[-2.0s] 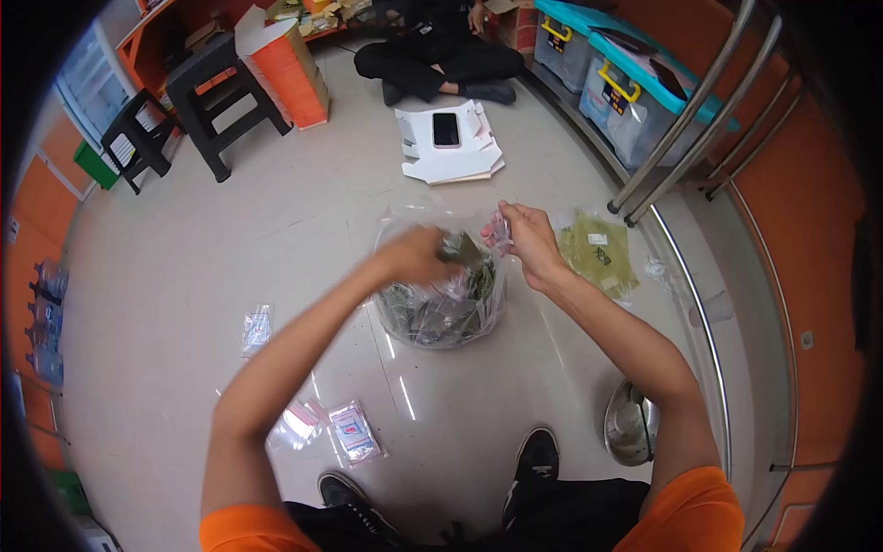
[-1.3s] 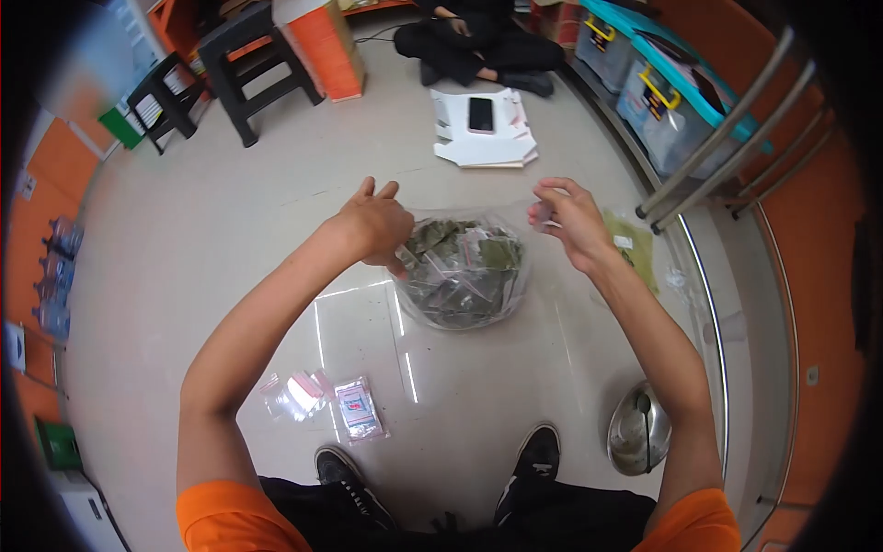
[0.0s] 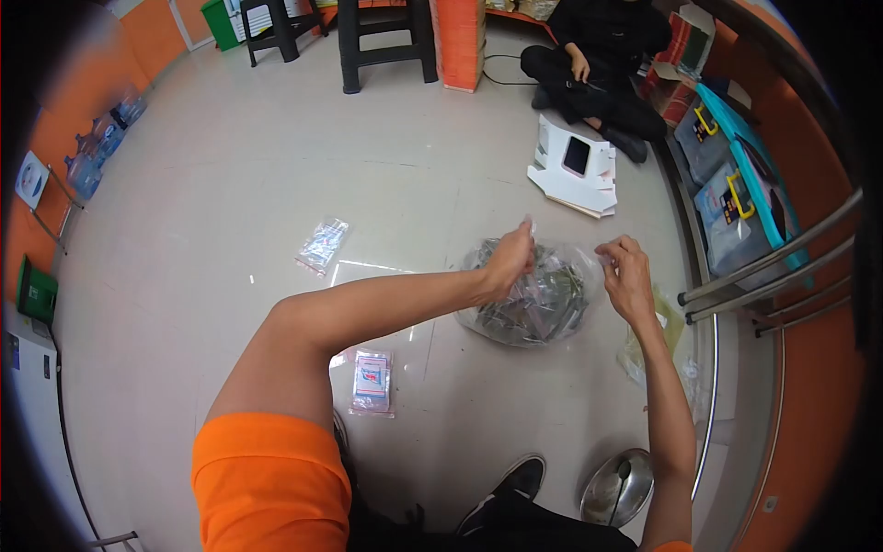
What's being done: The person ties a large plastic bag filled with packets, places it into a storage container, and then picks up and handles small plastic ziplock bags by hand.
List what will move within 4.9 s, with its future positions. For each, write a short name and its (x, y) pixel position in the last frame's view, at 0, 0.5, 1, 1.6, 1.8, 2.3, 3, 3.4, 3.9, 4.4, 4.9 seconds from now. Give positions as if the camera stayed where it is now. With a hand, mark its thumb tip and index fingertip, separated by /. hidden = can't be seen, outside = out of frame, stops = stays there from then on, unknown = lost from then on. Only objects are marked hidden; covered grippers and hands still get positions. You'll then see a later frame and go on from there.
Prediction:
large clear plastic bag of green packets: (527, 293) (528, 297) (526, 295) (525, 305) (519, 304) (510, 302) (514, 301) stops
left hand: (530, 217)/(537, 246) (539, 238)/(542, 247) (539, 230)/(544, 254) (525, 230)/(535, 253) (539, 245)/(541, 261) (570, 269)/(557, 279) (549, 235)/(537, 282) (547, 238)/(539, 274) (552, 238)/(537, 256) (556, 264)/(549, 233) (528, 272)/(541, 223)
right hand: (604, 259)/(600, 249) (581, 236)/(573, 232) (572, 254)/(559, 252) (567, 256)/(559, 264) (572, 258)/(558, 269) (550, 263)/(552, 270) (542, 273)/(544, 265) (553, 256)/(551, 263) (533, 294)/(533, 286) (544, 260)/(552, 245) (549, 265)/(546, 250)

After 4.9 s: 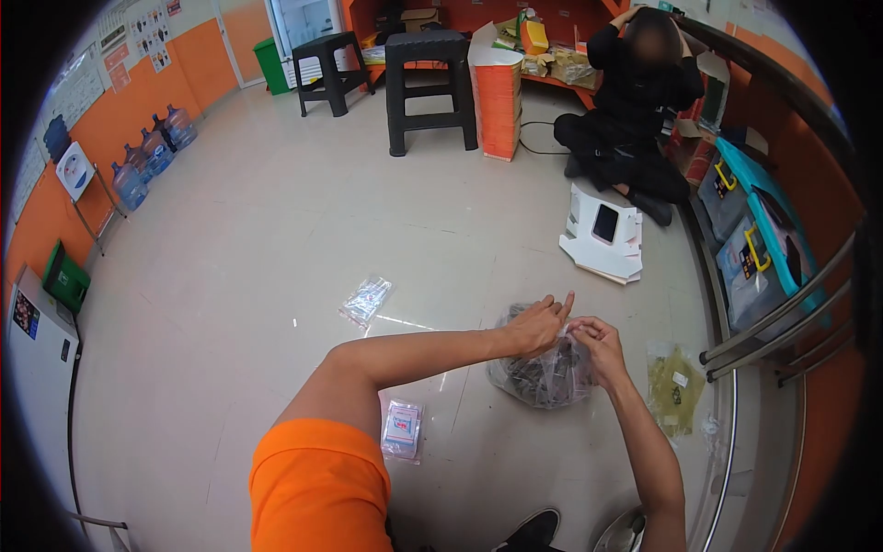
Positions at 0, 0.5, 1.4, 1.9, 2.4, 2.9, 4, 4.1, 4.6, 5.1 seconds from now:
large clear plastic bag of green packets: (544, 362) (550, 360) (543, 363) (544, 392) (538, 411) (538, 378) stops
left hand: (554, 337)/(568, 293) (536, 340)/(537, 309) (566, 321)/(554, 348) (572, 373)/(528, 387) (545, 393)/(501, 406) (537, 376)/(534, 371) (532, 359)/(500, 378) (533, 359)/(503, 377) (538, 355)/(540, 358) (553, 360)/(553, 347)
right hand: (573, 331)/(571, 317) (590, 331)/(593, 319) (568, 343)/(573, 347) (613, 396)/(619, 384) (585, 428)/(589, 425) (570, 390)/(573, 386) (577, 392)/(582, 388) (577, 394)/(583, 391) (565, 380)/(566, 370) (560, 371)/(560, 364)

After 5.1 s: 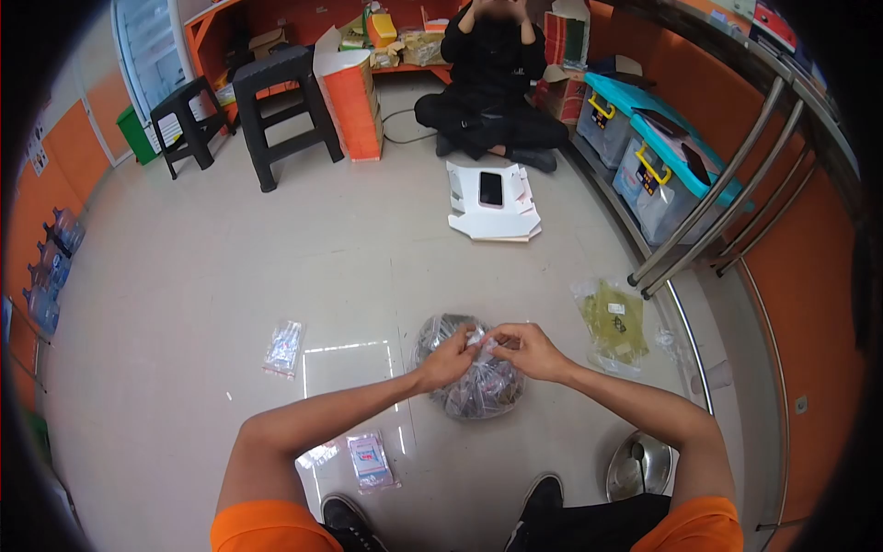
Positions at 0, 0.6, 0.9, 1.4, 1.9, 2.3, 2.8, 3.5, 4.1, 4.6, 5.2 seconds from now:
left hand: (480, 343)/(475, 329) (485, 341)/(489, 346) (474, 328)/(479, 343) (470, 342)/(474, 339) (466, 354)/(470, 343) (467, 355)/(470, 343) (466, 366)/(468, 351) (470, 364)/(465, 351) (465, 370)/(459, 360) (459, 370)/(450, 362) (457, 371)/(446, 370)
right hand: (490, 352)/(487, 345) (492, 347)/(489, 331) (482, 337)/(480, 328) (470, 367)/(468, 360) (470, 355)/(476, 342) (472, 355)/(466, 345) (472, 349)/(467, 344) (476, 358)/(469, 348) (481, 353)/(483, 348) (472, 377)/(487, 380) (487, 358)/(491, 350)

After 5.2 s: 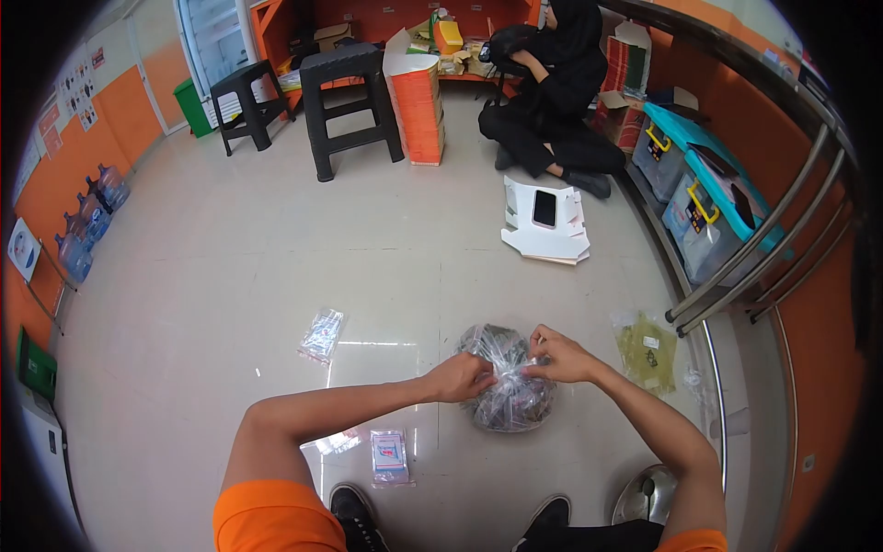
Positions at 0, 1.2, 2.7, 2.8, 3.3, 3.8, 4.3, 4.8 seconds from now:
left hand: (494, 382)/(483, 379) (505, 348)/(493, 347) (476, 388)/(470, 340) stops
right hand: (525, 373)/(530, 366) (502, 378)/(509, 379) (502, 397)/(502, 383) stops

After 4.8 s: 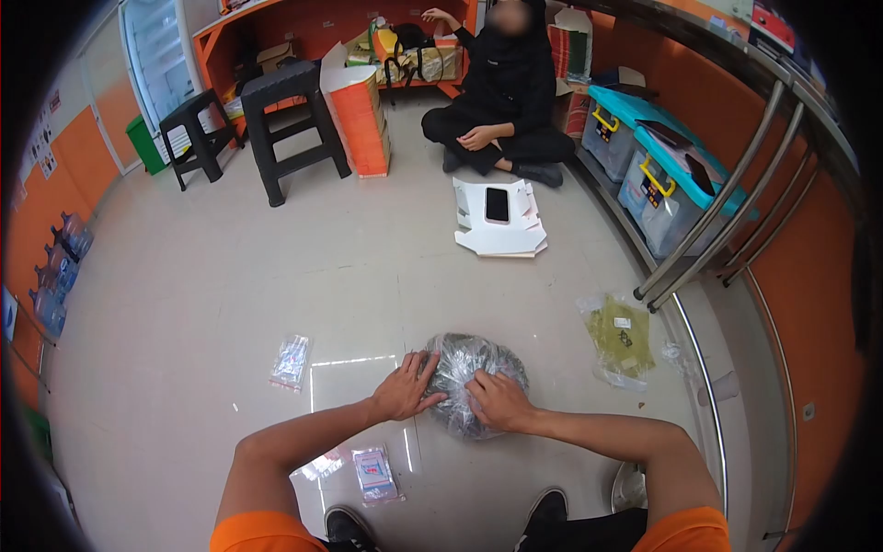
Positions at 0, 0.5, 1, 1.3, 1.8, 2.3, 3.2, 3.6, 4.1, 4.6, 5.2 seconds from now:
large clear plastic bag of green packets: (472, 382) (472, 381) (475, 384) (473, 383) (477, 381) (476, 383) (477, 372) (474, 374) (587, 350) (705, 315) (673, 294)
left hand: (445, 396)/(433, 351) (445, 396)/(432, 352) (446, 399)/(432, 353) (446, 397)/(433, 351) (446, 397)/(433, 351) (446, 398)/(435, 353) (418, 369)/(417, 368) (422, 378)/(423, 377) (578, 352)/(558, 366) (660, 118)/(662, 133) (648, 111)/(658, 120)
right hand: (474, 402)/(471, 389) (472, 402)/(471, 390) (473, 400)/(472, 391) (473, 401)/(472, 391) (473, 400)/(472, 391) (474, 401)/(473, 390) (478, 389)/(480, 378) (481, 374)/(479, 369) (603, 374)/(598, 373) (750, 342)/(747, 347) (717, 316)/(721, 316)

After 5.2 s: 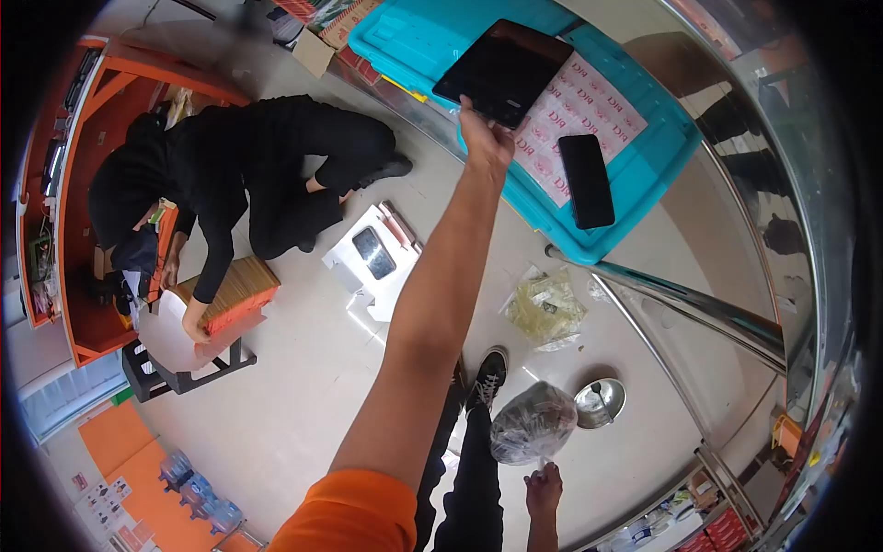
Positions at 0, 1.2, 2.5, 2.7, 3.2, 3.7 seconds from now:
black tablet: (504, 72) (454, 53) stops
teal storage container lid: (582, 144) (582, 144) (582, 144) (582, 144) (582, 144) (566, 177)
left hand: (460, 96)/(486, 85) (610, 157)/(556, 116) unknown

